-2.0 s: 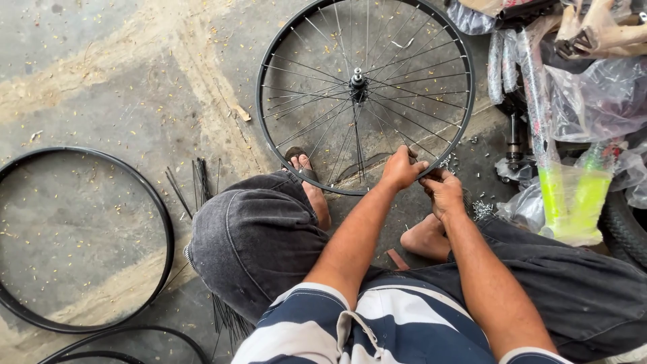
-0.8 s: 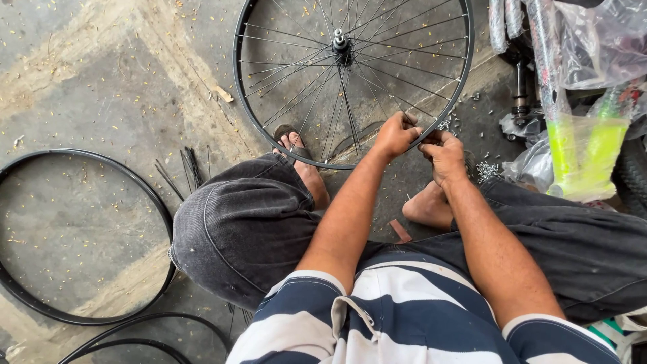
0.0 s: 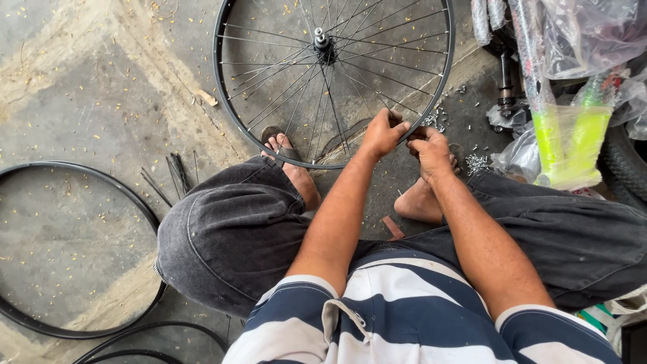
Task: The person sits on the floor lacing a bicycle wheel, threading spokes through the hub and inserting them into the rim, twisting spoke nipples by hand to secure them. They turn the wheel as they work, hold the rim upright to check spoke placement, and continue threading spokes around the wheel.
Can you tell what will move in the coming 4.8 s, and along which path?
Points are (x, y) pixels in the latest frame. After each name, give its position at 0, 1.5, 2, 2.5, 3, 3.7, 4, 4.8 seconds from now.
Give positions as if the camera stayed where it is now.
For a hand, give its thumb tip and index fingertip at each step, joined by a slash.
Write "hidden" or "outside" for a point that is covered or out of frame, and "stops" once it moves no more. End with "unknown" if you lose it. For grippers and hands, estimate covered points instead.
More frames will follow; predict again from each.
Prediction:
black spoked bicycle wheel: (332, 55) (333, 53) (340, 52) (338, 76) (338, 94) (337, 93) (336, 91) (335, 87)
left hand: (410, 123)/(400, 118) (356, 82)/(356, 87) (352, 130)/(344, 121) (398, 131)/(387, 132) (414, 118)/(409, 120) (412, 119)/(406, 122) (411, 119)/(406, 123) (414, 124)/(403, 117)
right hand: (408, 140)/(409, 129) (397, 131)/(401, 131) (403, 129)/(411, 132) (429, 136)/(425, 127) (433, 135)/(432, 134) (428, 139)/(428, 135) (417, 139)/(420, 134) (413, 134)/(415, 129)

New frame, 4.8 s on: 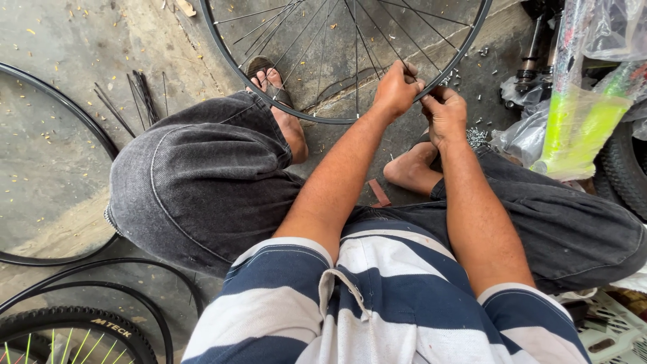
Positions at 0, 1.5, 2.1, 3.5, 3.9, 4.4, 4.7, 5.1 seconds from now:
black spoked bicycle wheel: (344, 20) (345, 1) outside outside outside (343, 11) (344, 20) (344, 21)
left hand: (425, 83)/(414, 72) (417, 74)/(414, 58) (424, 81)/(421, 81) (393, 38)/(383, 20) (378, 70)/(369, 66) (415, 80)/(406, 73) (420, 77)/(412, 69) (420, 79)/(412, 71)
right hand: (421, 94)/(424, 88) (438, 84)/(433, 89) (438, 79)/(431, 84) (437, 73)/(432, 81) (439, 69)/(434, 77) (433, 99)/(440, 92) (422, 100)/(424, 94) (423, 94)/(435, 89)

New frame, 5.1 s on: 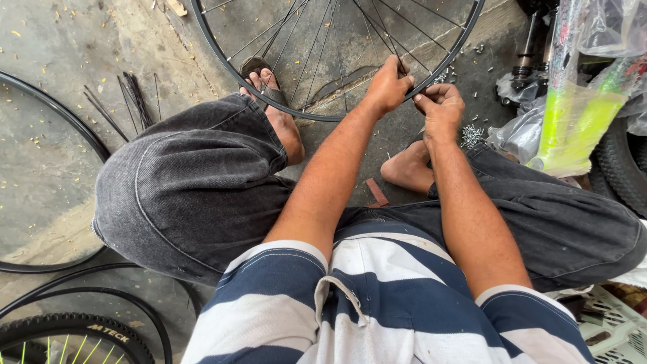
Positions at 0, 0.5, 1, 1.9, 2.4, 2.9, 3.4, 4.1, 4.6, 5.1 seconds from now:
black spoked bicycle wheel: (336, 20) (336, 19) outside outside outside outside outside outside outside outside
left hand: (413, 77)/(405, 69) (411, 77)/(403, 71) (416, 76)/(405, 63) (423, 57)/(415, 38) (434, 47)/(416, 35) (434, 62)/(422, 48) (430, 65)/(418, 52) (429, 64)/(414, 55) (432, 62)/(420, 51) (359, 8)/outside
right hand: (416, 93)/(429, 87) (411, 92)/(425, 87) (410, 90)/(414, 82) (413, 80)/(415, 62) (433, 71)/(435, 52) (468, 57)/(435, 66) (465, 59)/(435, 68) (460, 60)/(436, 67) (458, 61)/(436, 69) (419, 68)/(415, 74)

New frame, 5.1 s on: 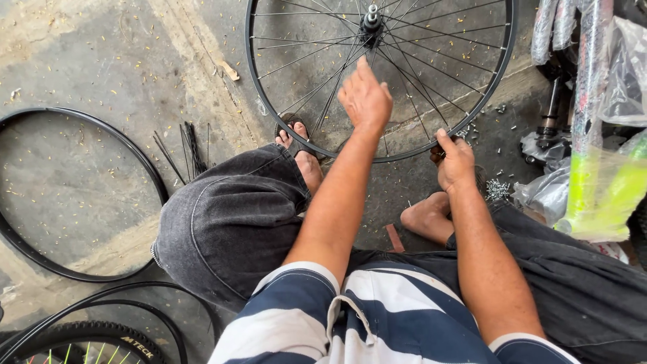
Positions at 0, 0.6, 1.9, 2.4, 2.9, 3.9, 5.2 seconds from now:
black spoked bicycle wheel: (378, 40) (377, 40) (372, 83) stops
left hand: (384, 80)/(364, 58) (378, 76)/(372, 69) (431, 138)/(421, 135) (433, 134)/(428, 132) stops
right hand: (442, 129)/(438, 134) (443, 122)/(440, 128) (441, 150)/(440, 147) (431, 153)/(434, 148) stops

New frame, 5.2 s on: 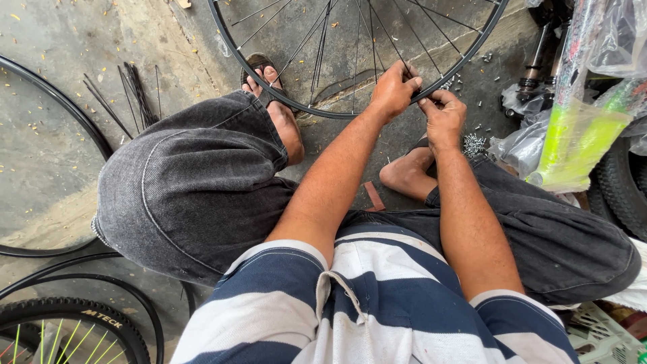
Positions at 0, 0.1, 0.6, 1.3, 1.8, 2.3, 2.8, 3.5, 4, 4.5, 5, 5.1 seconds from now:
black spoked bicycle wheel: (356, 20) (356, 20) (355, 23) (356, 24) (357, 27) (356, 20) (349, 13) (345, 13) (342, 3) outside outside outside
left hand: (419, 79)/(415, 77) (420, 79)/(415, 77) (422, 85)/(409, 73) (423, 85)/(408, 66) (425, 83)/(411, 60) (416, 68)/(399, 59) (417, 82)/(418, 86) (419, 93)/(424, 80) (416, 89)/(416, 80) (413, 88)/(415, 79) (410, 84)/(413, 85) (415, 83)/(412, 82)
right hand: (420, 99)/(422, 93) (420, 97)/(423, 92) (418, 97)/(424, 93) (420, 98)/(425, 95) (421, 97)/(428, 92) (424, 94)/(429, 89) (442, 86)/(447, 80) (434, 16)/(443, 4) (426, 11)/(439, 7) (425, 28)/(436, 17) (423, 96)/(437, 87) (401, 110)/(419, 96)

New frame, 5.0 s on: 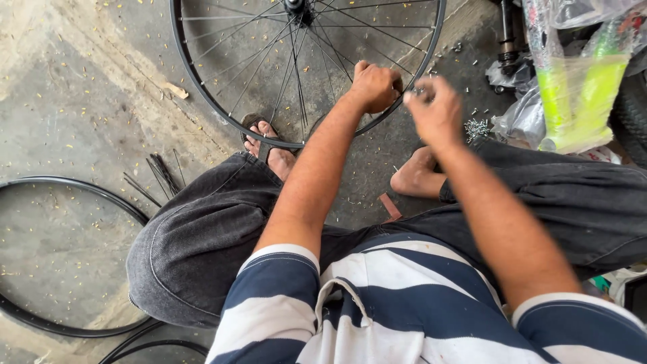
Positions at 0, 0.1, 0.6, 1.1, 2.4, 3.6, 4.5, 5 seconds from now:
black spoked bicycle wheel: (305, 24) (304, 25) (308, 34) (307, 38) (307, 2) (305, 20) (313, 41) (317, 51)
left hand: (394, 92)/(397, 92) (398, 89)/(396, 89) (400, 89)/(395, 90) (400, 86)/(393, 91) (403, 83)/(401, 77) (360, 100)/(349, 97) (395, 90)/(387, 86) (394, 91)/(388, 88)
right hand: (408, 99)/(419, 87) (393, 117)/(407, 100) (387, 126)/(392, 108) (391, 124)/(396, 112) (393, 110)/(393, 108) (386, 106)/(384, 104) (398, 106)/(401, 101) (398, 108)/(400, 105)

